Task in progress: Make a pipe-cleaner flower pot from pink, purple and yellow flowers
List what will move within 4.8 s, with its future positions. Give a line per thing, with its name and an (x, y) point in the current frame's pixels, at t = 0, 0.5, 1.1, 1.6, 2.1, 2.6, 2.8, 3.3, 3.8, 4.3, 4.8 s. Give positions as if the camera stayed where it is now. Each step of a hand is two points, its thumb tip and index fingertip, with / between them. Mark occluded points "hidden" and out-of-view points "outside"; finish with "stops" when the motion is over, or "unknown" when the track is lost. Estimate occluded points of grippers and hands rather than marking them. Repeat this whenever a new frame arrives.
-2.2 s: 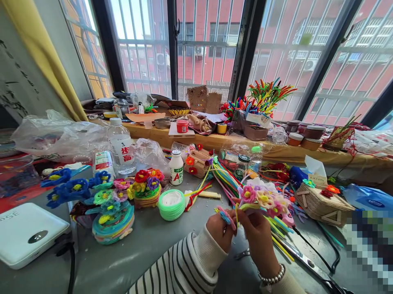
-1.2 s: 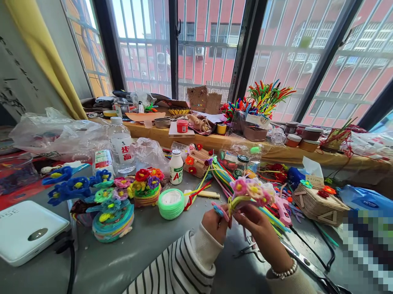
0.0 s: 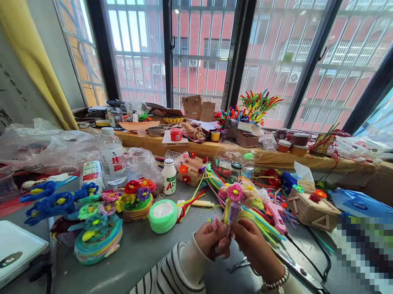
pink, purple and yellow pipe-cleaner flower bunch: (235, 203) (235, 202) (239, 204) (234, 200) (235, 201) (232, 200) (229, 197) (232, 199) (238, 206) (238, 205) (232, 200)
left hand: (225, 226)/(231, 239) (226, 222)/(228, 236) (228, 222)/(225, 242) (224, 223)/(232, 236) (224, 223)/(231, 236) (225, 220)/(224, 233) (222, 219)/(226, 229) (223, 224)/(230, 237) (227, 229)/(230, 244) (226, 227)/(230, 242) (223, 224)/(229, 236)
right hand: (230, 223)/(228, 229) (231, 221)/(225, 224) (229, 222)/(228, 221) (236, 221)/(233, 231) (233, 220)/(231, 225) (232, 221)/(230, 227) (231, 223)/(230, 225) (230, 226)/(228, 232) (231, 230)/(232, 232) (234, 231)/(229, 232) (238, 217)/(233, 219)

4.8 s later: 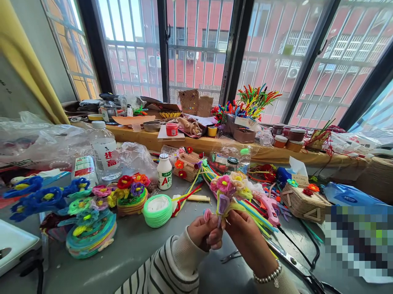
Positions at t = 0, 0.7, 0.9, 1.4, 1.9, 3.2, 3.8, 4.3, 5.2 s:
pink, purple and yellow pipe-cleaner flower bunch: (226, 194) (224, 192) (224, 192) (229, 195) (226, 194) (228, 195) (231, 198) (232, 201) (236, 203)
left hand: (216, 218)/(223, 229) (216, 216)/(217, 231) (215, 215)/(221, 227) (218, 214)/(222, 226) (217, 213)/(221, 223) (218, 215)/(220, 228) (219, 217)/(219, 231) (217, 220)/(222, 212) (219, 221)/(220, 209)
right hand: (232, 211)/(227, 213) (233, 209)/(231, 208) (231, 213)/(230, 210) (231, 208)/(228, 204) (228, 217)/(228, 199) (227, 220)/(223, 218) (226, 220)/(224, 223) (223, 220)/(219, 221) (223, 223)/(223, 224)

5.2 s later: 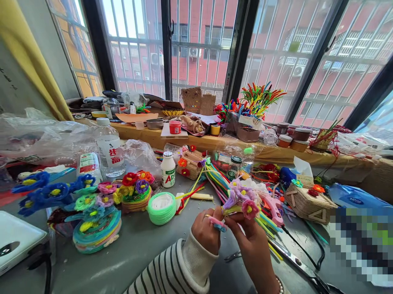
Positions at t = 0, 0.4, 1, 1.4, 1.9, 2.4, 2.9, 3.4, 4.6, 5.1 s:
pink, purple and yellow pipe-cleaner flower bunch: (241, 202) (237, 198) (222, 186) (232, 192) (232, 192) (230, 191) (233, 192) (235, 194) (243, 198) (242, 198)
thin yellow tie strip: hidden hidden (221, 209) (229, 214) (235, 207) (235, 204) (235, 206) (235, 215) (242, 217) (241, 217)
left hand: (224, 219)/(225, 208) (221, 218)/(226, 214) (217, 210)/(222, 217) (224, 214)/(226, 226) (224, 213)/(228, 224) (224, 212)/(227, 221) (226, 215)/(229, 226) (226, 216)/(230, 229) (230, 218)/(227, 238) (233, 219)/(235, 235)
right hand: (228, 222)/(227, 222) (228, 221)/(227, 220) (239, 214)/(231, 212) (236, 220)/(230, 215) (235, 218)/(234, 215) (231, 216)/(231, 216) (231, 213)/(230, 213) (231, 215)/(225, 224) (230, 216)/(225, 214) (232, 217)/(228, 224)

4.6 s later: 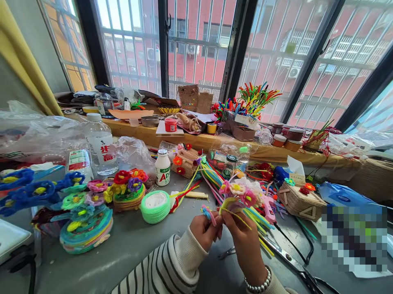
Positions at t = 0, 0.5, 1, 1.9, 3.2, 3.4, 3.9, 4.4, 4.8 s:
pink, purple and yellow pipe-cleaner flower bunch: (236, 197) (236, 197) (235, 197) (229, 194) (223, 190) (221, 189) (219, 186) (257, 234) (248, 225)
thin yellow tie strip: (235, 215) (234, 215) (233, 218) (227, 215) (221, 218) (219, 219) (218, 215) hidden hidden
left hand: (224, 216)/(220, 236) (226, 217)/(228, 233) (219, 210)/(219, 233) (215, 208)/(217, 225) (209, 205)/(214, 218) (209, 204)/(215, 215) (206, 204)/(210, 219) (227, 228)/(228, 253) (231, 225)/(223, 244)
right hand: (223, 214)/(219, 212) (225, 216)/(221, 223) (222, 217)/(216, 220) (224, 223)/(219, 216) (225, 229)/(224, 249) (222, 230)/(222, 248) (224, 222)/(227, 242) unknown

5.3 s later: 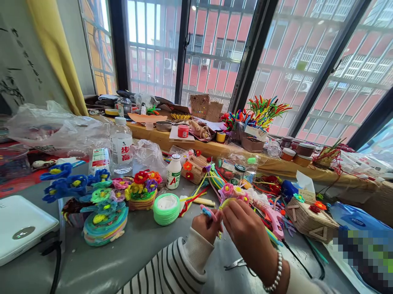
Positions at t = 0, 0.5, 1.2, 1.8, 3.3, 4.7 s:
pink, purple and yellow pipe-cleaner flower bunch: (232, 196) (230, 196) (232, 199) (241, 205) (238, 209) (234, 199)
left hand: (223, 213)/(221, 228) (220, 212)/(222, 220) (220, 210)/(219, 225) (224, 213)/(226, 235) (236, 230)/(230, 244) (235, 225)/(231, 240)
right hand: (225, 214)/(223, 222) (227, 212)/(225, 219) (226, 217)/(225, 225) (230, 222)/(228, 224) (233, 224)/(234, 235) (237, 218)/(229, 228)

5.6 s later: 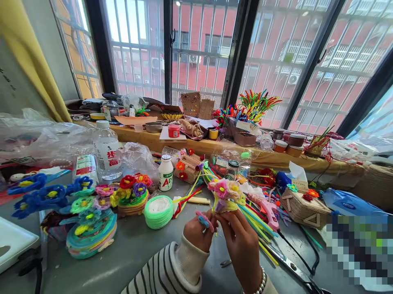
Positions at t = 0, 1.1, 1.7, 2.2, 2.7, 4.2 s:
left hand: (218, 221)/(221, 217) (216, 218)/(217, 206) (217, 219)/(217, 207) (223, 220)/(226, 215) (226, 222)/(230, 224) (220, 217)/(225, 221)

